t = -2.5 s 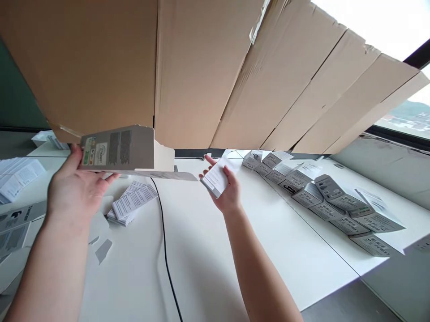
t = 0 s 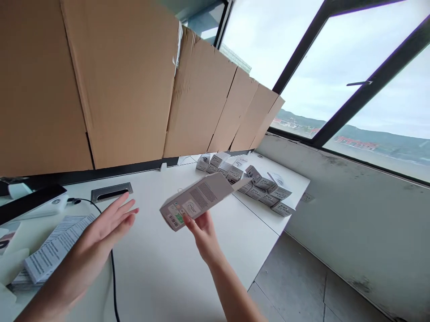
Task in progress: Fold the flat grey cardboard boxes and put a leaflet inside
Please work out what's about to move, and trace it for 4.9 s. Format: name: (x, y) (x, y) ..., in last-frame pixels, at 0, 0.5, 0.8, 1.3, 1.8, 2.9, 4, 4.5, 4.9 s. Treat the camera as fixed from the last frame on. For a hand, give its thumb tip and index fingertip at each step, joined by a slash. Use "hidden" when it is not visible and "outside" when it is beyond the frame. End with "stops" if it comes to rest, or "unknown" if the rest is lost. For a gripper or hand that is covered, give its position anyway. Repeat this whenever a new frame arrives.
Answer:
grey cardboard box: (197, 200) (262, 200) (256, 202) (239, 204) stops
grey cardboard box: hidden hidden hidden hidden outside outside outside outside (55, 209)
right hand: (184, 213)/(191, 199) (266, 211)/(273, 199) (249, 202)/(257, 195) (125, 222)/(126, 222) (121, 231)/(119, 231) (114, 232)/(136, 158) (109, 242)/(117, 170) (104, 243)/(108, 174) (61, 284)/(81, 181)

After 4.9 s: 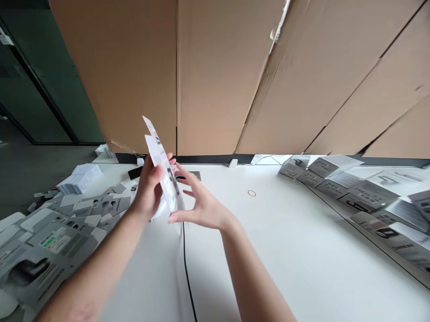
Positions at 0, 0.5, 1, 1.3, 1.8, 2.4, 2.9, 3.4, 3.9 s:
grey cardboard box: (163, 174) (173, 184) (181, 189) (186, 193) (196, 177) (193, 181) (191, 172) (162, 166) (180, 167)
left hand: (161, 160)/(167, 148) (168, 188)/(189, 166) unknown
right hand: (163, 221)/(174, 161) (170, 214)/(188, 155) (196, 190)/(218, 145) (209, 185)/(226, 161) (207, 195)/(229, 144) (203, 178)/(217, 169) (213, 167)/(229, 152) (185, 204)/(186, 169) (219, 163)/(212, 167)

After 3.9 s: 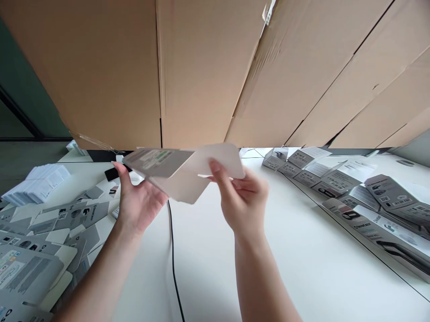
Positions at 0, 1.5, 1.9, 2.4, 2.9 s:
grey cardboard box: (165, 168) (154, 176) (163, 184) (153, 176) (155, 172)
left hand: (119, 153)/(158, 154) (161, 175)/(160, 162) (151, 200)/(171, 178) (161, 171)/(163, 162) (156, 165)/(168, 166)
right hand: (211, 162)/(203, 167) (143, 215)/(150, 173) (138, 211)/(148, 187) (178, 214)/(165, 185) (172, 193)/(157, 190)

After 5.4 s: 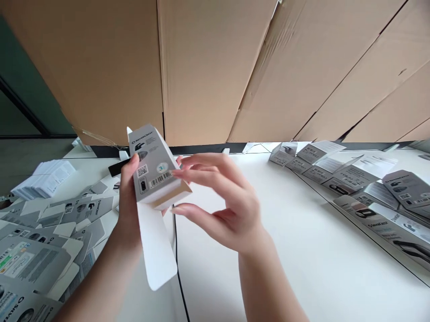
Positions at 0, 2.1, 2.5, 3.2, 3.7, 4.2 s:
grey cardboard box: (153, 168) (96, 167) (102, 167) (134, 166) (144, 164) (203, 154)
right hand: (165, 209)/(173, 182) (144, 214)/(148, 209) (162, 192)/(148, 182) (161, 205)/(178, 186) (162, 223)/(191, 183) (180, 199)/(194, 148)

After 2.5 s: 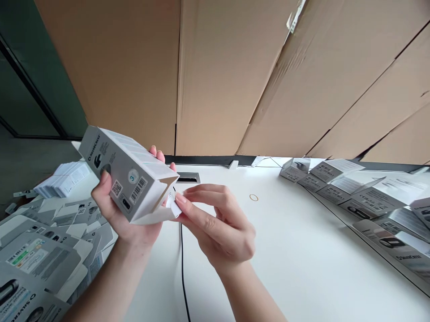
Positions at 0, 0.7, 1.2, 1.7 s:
grey cardboard box: (128, 176) (155, 176) (163, 175) (216, 168)
left hand: (103, 163)/(135, 147) (141, 162)/(166, 153) (149, 163)/(176, 158) (215, 217)/(190, 158)
right hand: (177, 203)/(172, 194) (177, 216)/(194, 198) (177, 234)/(206, 196) (194, 211)/(207, 161)

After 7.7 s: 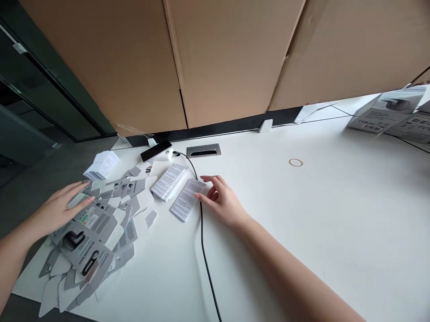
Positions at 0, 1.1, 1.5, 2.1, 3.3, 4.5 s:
grey cardboard box: (86, 240) (148, 254) (92, 176) (126, 136) (155, 141) (136, 142)
white folded leaflet: (188, 199) (183, 203) (169, 205) stops
left hand: (92, 192)/(90, 185) (147, 248)/(174, 242) (107, 187)/(106, 171) (191, 149)/(141, 126) (192, 169)/(164, 117) (135, 142)/(161, 126)
right hand: (196, 192)/(199, 182) (197, 193)/(201, 181) (207, 177)/(205, 173) (178, 160)/(161, 150) (178, 153)/(199, 134) (180, 164)/(186, 112)

